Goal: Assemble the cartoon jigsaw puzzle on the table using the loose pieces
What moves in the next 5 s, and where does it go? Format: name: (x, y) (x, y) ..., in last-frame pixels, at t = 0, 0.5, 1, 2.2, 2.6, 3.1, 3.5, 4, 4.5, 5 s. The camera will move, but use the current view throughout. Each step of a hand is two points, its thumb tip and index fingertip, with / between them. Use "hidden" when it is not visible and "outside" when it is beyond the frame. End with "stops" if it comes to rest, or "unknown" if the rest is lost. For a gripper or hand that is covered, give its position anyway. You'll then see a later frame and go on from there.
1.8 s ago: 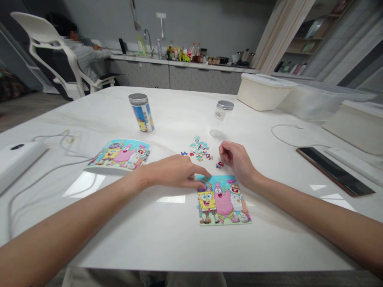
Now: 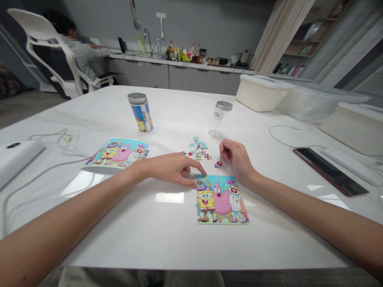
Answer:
left hand: (198, 186)/(204, 179) (198, 186)/(203, 178) (198, 186)/(204, 179) (199, 186)/(204, 179) (199, 187)/(203, 179) (198, 187)/(203, 179) (198, 186)/(205, 178) (199, 186)/(211, 181) stops

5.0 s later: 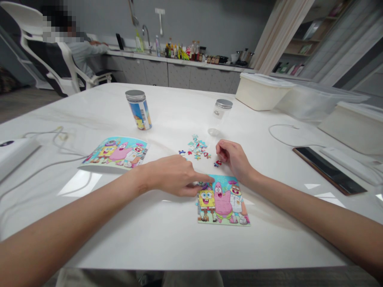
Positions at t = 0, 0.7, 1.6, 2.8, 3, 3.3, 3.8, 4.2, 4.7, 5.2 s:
red and dark blue puzzle piece: (218, 163) (218, 163) (218, 163) (211, 164) (208, 163) (207, 165) (206, 164) (205, 164) (204, 165) (201, 164)
left hand: (199, 188)/(212, 182) (200, 188)/(211, 175) (199, 188)/(207, 177) (201, 187)/(204, 176) (206, 182)/(206, 171) (205, 179)/(204, 168) (195, 172)/(206, 162) (195, 172)/(204, 163) (195, 170)/(202, 161) (194, 169)/(199, 164)
right hand: (218, 144)/(218, 154) (218, 144)/(218, 154) (227, 139)/(224, 147) (219, 143)/(215, 154) (223, 141)/(218, 153) (219, 150)/(216, 150) (220, 161)/(209, 156) (218, 162)/(207, 157) (214, 163)/(209, 158) (220, 157)/(214, 155)

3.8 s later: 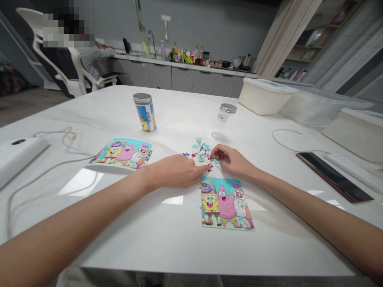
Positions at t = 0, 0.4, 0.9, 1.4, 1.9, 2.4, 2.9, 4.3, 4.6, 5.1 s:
red and dark blue puzzle piece: (210, 167) (210, 167) (208, 167) (206, 167) (199, 165) (190, 163) stops
left hand: (199, 175)/(209, 165) (199, 175)/(208, 166) (199, 173)/(206, 164) (198, 172)/(202, 167) (189, 161)/(183, 163) (183, 151)/(179, 157) (186, 158)/(185, 161) (185, 167)/(181, 163) (189, 165)/(181, 164) (188, 156)/(187, 155)
right hand: (224, 164)/(212, 159) (221, 166)/(211, 160) (218, 166)/(213, 162) (223, 160)/(217, 158) (226, 157)/(217, 154) (220, 159)/(208, 154) (214, 160)/(205, 154) (210, 162)/(202, 158) (212, 161)/(205, 158) (218, 157)/(215, 152)

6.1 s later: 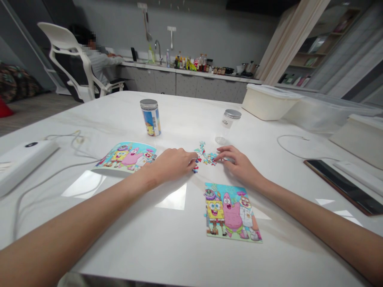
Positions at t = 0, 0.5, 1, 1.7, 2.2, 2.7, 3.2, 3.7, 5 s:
left hand: (194, 161)/(194, 159) (189, 159)/(193, 161) (189, 161)/(196, 155) (191, 160)/(192, 158) (188, 154)/(198, 147) (191, 156)/(202, 147) (190, 157)/(197, 152) (197, 160)/(196, 161) (196, 159)/(194, 160)
right hand: (225, 161)/(215, 161) (225, 161)/(214, 161) (225, 161)/(213, 153) (224, 162)/(212, 152) (216, 164)/(208, 158) (217, 164)/(206, 160) (218, 165)/(207, 162) stops

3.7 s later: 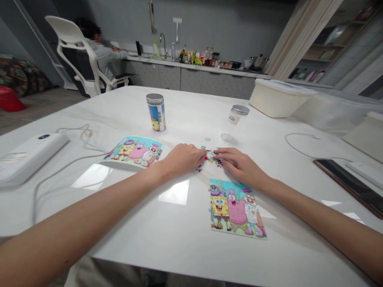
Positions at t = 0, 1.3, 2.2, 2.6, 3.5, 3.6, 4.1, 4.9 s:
pale teal edge puzzle piece: hidden hidden hidden hidden (214, 156) (214, 155) (216, 153) (201, 214)
left hand: (202, 156)/(201, 157) (201, 155)/(199, 155) (202, 155)/(201, 151) (202, 155)/(201, 151) (215, 159)/(216, 157) (215, 159)/(215, 157) (216, 157)/(214, 158) (203, 212)/(205, 215)
right hand: (224, 161)/(212, 160) (224, 162)/(211, 160) (224, 164)/(211, 156) (222, 160)/(214, 156) (222, 159)/(220, 160) (222, 159)/(220, 160) (224, 156)/(221, 155) (224, 190)/(226, 196)

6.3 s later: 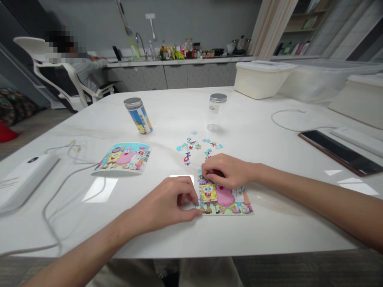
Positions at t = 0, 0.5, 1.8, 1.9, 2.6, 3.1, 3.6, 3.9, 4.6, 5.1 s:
left hand: (200, 213)/(194, 210) (190, 171)/(187, 172) (179, 150)/(181, 149) (177, 149)/(179, 148) (180, 146)/(179, 148) (181, 147)/(179, 148) (182, 147)/(178, 149) (183, 148)/(179, 149) (185, 149)/(181, 152) (179, 147)/(178, 151)
right hand: (210, 178)/(213, 181) (208, 163)/(207, 167) (216, 150)/(208, 148) (215, 152)/(207, 151) (211, 155)/(203, 152) (210, 157)/(204, 157) (208, 159)/(205, 158) (209, 158)/(206, 158) (212, 155)/(206, 157) (218, 148)/(213, 143)

